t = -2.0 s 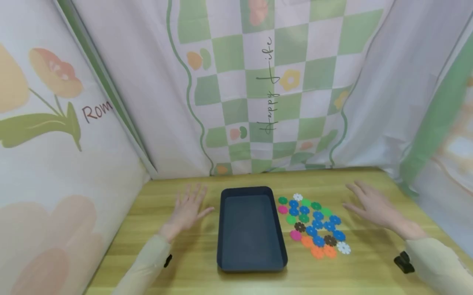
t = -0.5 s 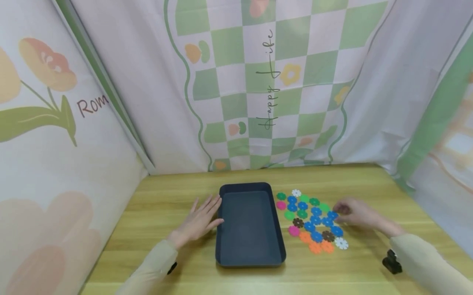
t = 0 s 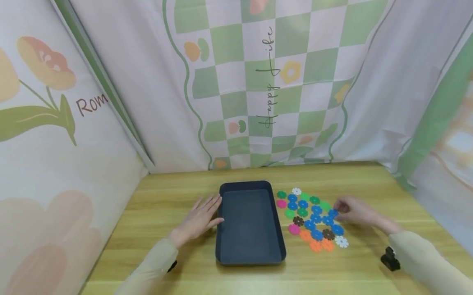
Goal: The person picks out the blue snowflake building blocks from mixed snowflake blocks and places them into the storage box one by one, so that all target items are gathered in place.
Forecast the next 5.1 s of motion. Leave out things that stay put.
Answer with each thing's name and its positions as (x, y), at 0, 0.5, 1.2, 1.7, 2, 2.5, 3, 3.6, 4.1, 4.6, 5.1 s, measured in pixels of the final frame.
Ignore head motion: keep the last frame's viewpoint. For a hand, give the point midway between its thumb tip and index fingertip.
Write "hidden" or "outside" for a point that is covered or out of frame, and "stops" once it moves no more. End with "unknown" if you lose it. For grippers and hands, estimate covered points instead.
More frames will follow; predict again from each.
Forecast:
blue snowflake block: (333, 214) (334, 213) (334, 214) (335, 216) (333, 215) (318, 209) (294, 206) (263, 217) (245, 234) (240, 241) (237, 243)
right hand: (344, 216) (344, 216) (344, 217) (346, 218) (346, 215) (332, 207) (307, 204) (275, 213) (257, 229) (252, 235) (250, 238)

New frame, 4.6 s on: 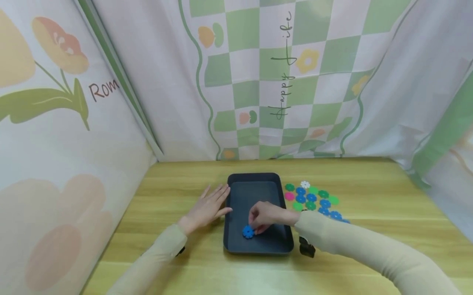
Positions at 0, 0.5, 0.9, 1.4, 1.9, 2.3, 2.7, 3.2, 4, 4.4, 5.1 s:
right hand: (260, 227) (258, 229) (259, 228) (273, 219) (300, 207) (330, 210) (353, 215) (360, 221) (357, 225) (358, 224) (352, 216)

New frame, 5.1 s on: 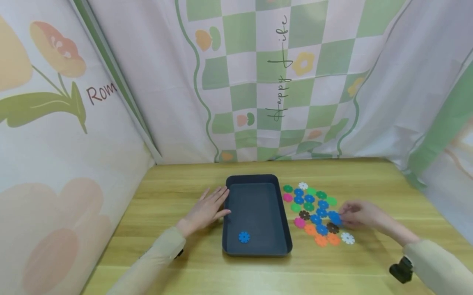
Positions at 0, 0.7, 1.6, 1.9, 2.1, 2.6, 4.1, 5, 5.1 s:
blue snowflake block: (336, 220) (295, 205) (257, 213) (251, 219) (248, 221) (246, 225) (243, 227) stops
right hand: (349, 216) (308, 204) (270, 210) (264, 215) (260, 217) (258, 220) (254, 219) (286, 201) (292, 200)

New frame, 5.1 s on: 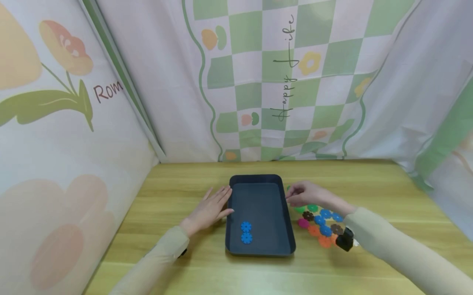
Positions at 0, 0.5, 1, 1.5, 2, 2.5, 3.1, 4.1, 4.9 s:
blue snowflake block: (338, 217) (338, 217) (338, 217) (336, 216) (338, 216) (337, 215) (327, 207) (276, 200) (250, 212)
right hand: (296, 200) (332, 205) (351, 211) (348, 215) (349, 216) (351, 213) (339, 205) (289, 198) (262, 207)

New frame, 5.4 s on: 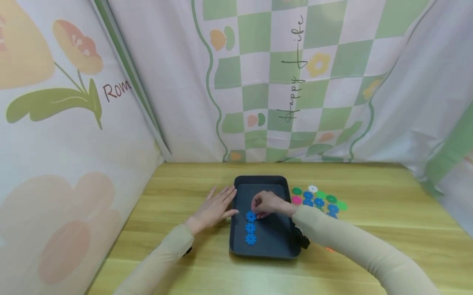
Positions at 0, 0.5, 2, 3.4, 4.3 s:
right hand: (262, 211) (262, 212) (299, 197) (347, 209) (346, 210)

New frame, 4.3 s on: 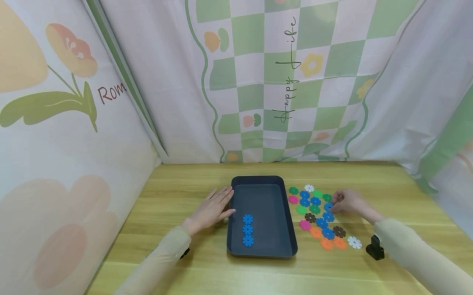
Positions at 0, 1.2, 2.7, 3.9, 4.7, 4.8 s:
blue snowflake block: (329, 207) (312, 199) (251, 207) (246, 210) stops
right hand: (342, 208) (324, 197) (263, 202) (258, 204) (280, 193) (285, 193)

